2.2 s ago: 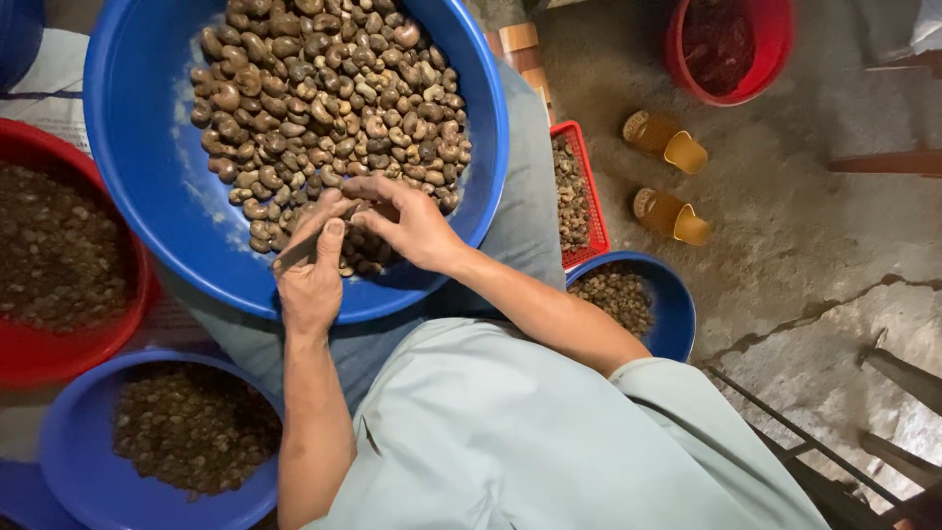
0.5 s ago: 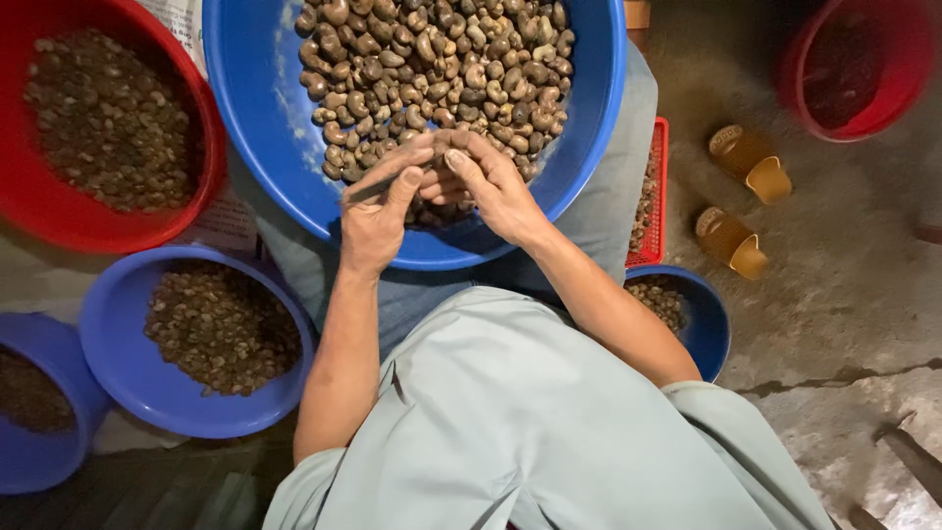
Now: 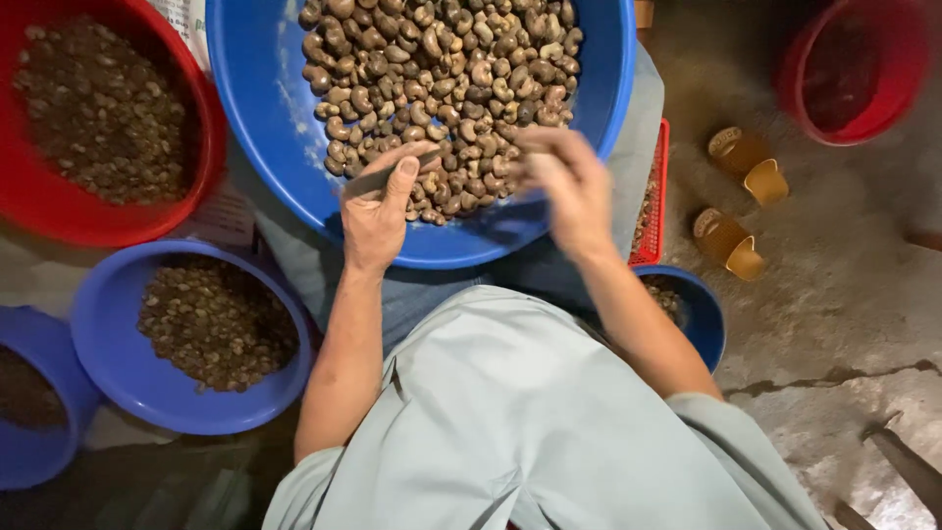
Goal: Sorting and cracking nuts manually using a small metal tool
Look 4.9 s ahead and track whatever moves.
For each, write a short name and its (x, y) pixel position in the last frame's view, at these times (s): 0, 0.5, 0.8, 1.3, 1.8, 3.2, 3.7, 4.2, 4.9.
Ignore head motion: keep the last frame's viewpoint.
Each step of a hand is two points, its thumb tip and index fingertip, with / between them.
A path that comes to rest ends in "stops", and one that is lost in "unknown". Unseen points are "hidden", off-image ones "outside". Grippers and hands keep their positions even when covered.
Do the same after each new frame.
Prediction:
dark cashew nut: hidden hidden hidden hidden (446, 138) (452, 151) (449, 156) (452, 157) (688, 205)
right hand: (532, 154)/(519, 137) (658, 286)/(662, 289) (675, 228)/(689, 214) (542, 118)/(533, 102) (451, 151)/(445, 130) (453, 155)/(449, 129) (449, 161)/(455, 126) (451, 165)/(458, 132) (675, 204)/(691, 198)

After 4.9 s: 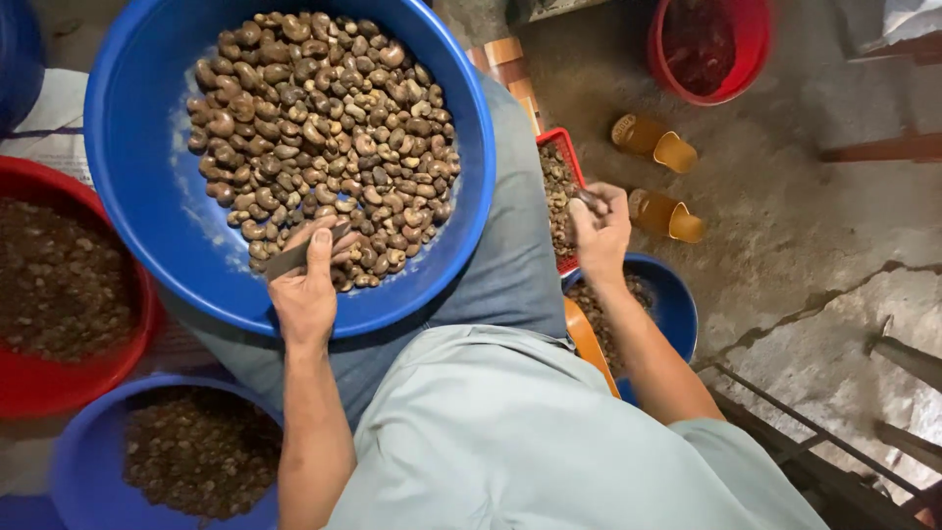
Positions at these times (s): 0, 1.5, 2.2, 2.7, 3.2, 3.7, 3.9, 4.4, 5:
small flat metal blade: (302, 253) (270, 257) (270, 260) (286, 253) (288, 254) (284, 256) (289, 257) (286, 259) (281, 261)
left hand: (325, 231)/(335, 218) (275, 237)/(283, 214) (281, 234)/(291, 211) (294, 234)/(301, 213) stops
right hand: (576, 201)/(588, 190) (357, 229)/(353, 230) (357, 236)/(350, 232) (334, 205)/(322, 185) (329, 220)/(324, 194) (333, 231)/(331, 201) stops

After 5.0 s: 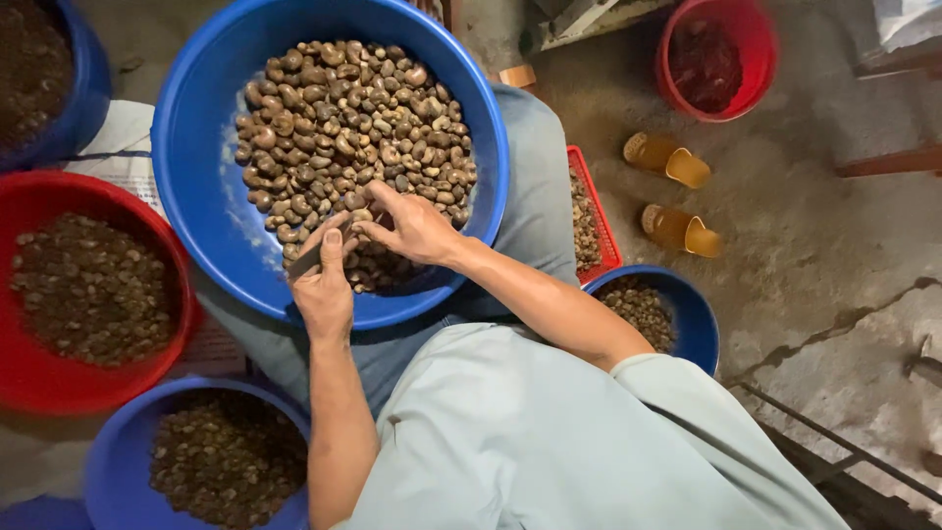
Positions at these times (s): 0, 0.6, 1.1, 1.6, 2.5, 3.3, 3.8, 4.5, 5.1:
pale cashew nut: (359, 218) (435, 186) hidden hidden hidden hidden hidden hidden hidden
right hand: (362, 228)/(364, 204) (423, 195)/(434, 171) (620, 280)/(632, 278) (567, 150)/(574, 131) (362, 193)/(367, 181) (357, 222)/(352, 206) (357, 224)/(352, 206) (358, 220)/(351, 204) (356, 230)/(352, 209)

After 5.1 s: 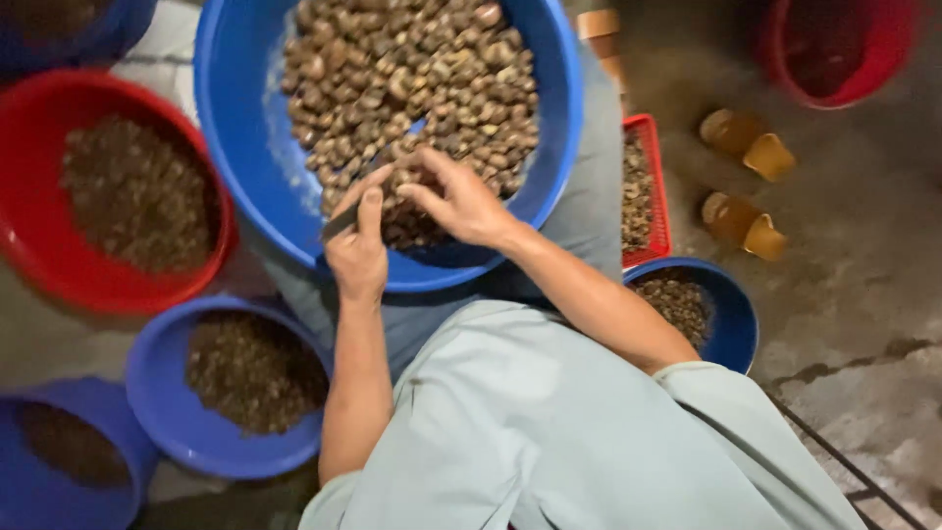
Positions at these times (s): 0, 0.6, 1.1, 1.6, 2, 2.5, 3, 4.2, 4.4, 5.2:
small flat metal blade: (350, 215) (355, 208) (361, 212) (357, 212) (366, 209) stops
brown cashew nut: (402, 178) (692, 207) hidden hidden hidden hidden hidden hidden hidden hidden
brown cashew nut: hidden hidden hidden hidden (421, 173) (429, 184) (428, 187) (518, 155) (675, 168) hidden
left hand: (367, 188)/(380, 172) (376, 192)/(387, 174) (381, 193)/(398, 180) (377, 191)/(391, 176) (378, 190)/(390, 170) (404, 195)/(414, 181) (393, 195)/(406, 182) (381, 193)/(396, 177) (394, 190)/(402, 175) (397, 195)/(405, 183)
right hand: (401, 191)/(399, 168) (669, 227)/(682, 239) (683, 238)/(693, 225) (468, 143)/(462, 133) (428, 175)/(414, 157) (428, 190)/(415, 166) (428, 193)/(418, 172) (525, 160)/(517, 150) (673, 175)/(672, 164) (597, 159)/(597, 136)

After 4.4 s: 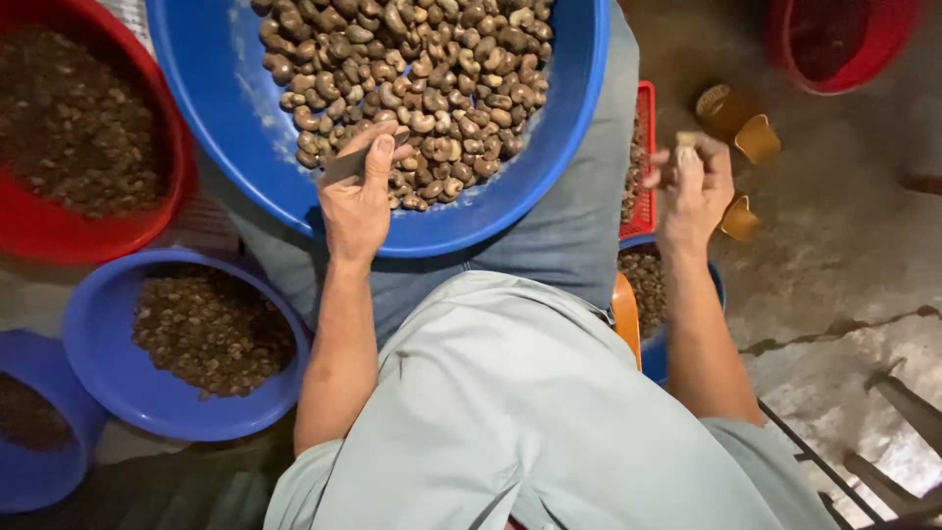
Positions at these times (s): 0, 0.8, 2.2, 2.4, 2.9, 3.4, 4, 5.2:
right hand: (684, 147)/(681, 135) (612, 123)/(615, 97) (407, 143)/(403, 94) (412, 142)/(406, 92) (406, 140)/(400, 112) (408, 147)/(401, 117) (411, 144)/(404, 117) (409, 151)/(406, 123)

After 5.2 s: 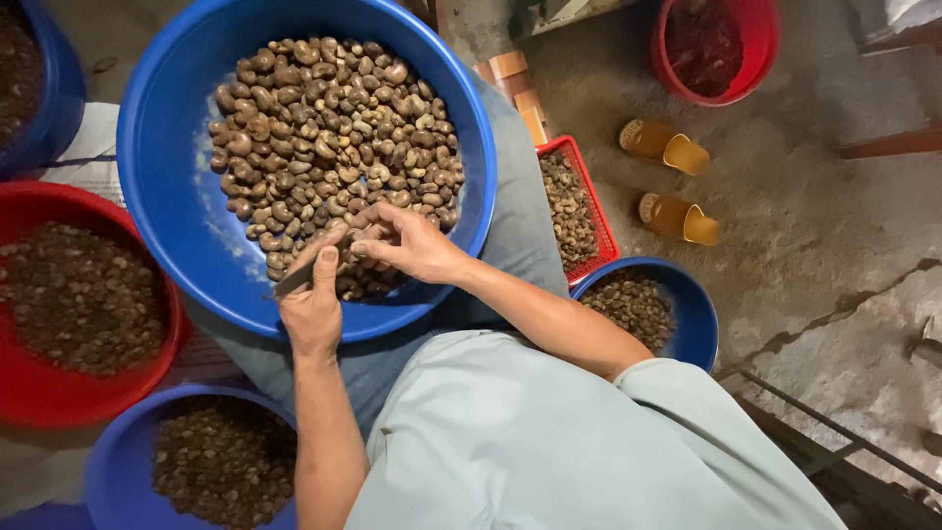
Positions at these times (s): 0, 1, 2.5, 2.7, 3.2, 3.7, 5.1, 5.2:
small flat metal blade: (303, 274) (303, 274) (313, 265) (308, 268) (314, 265) (312, 267) (325, 268) (325, 269)
left hand: (326, 245)/(338, 230) (325, 244)/(337, 228) (336, 241)/(343, 230) (329, 242)/(335, 230) (335, 237)/(343, 226) (330, 242)/(339, 229) (345, 241)/(353, 226) (348, 242)/(354, 227)
right hand: (357, 246)/(353, 224) (356, 243)/(353, 223) (557, 194)/(562, 169) (376, 187)/(361, 155) (380, 188)/(379, 181) (407, 173)/(402, 166) (369, 240)/(355, 215) (373, 238)/(353, 212)

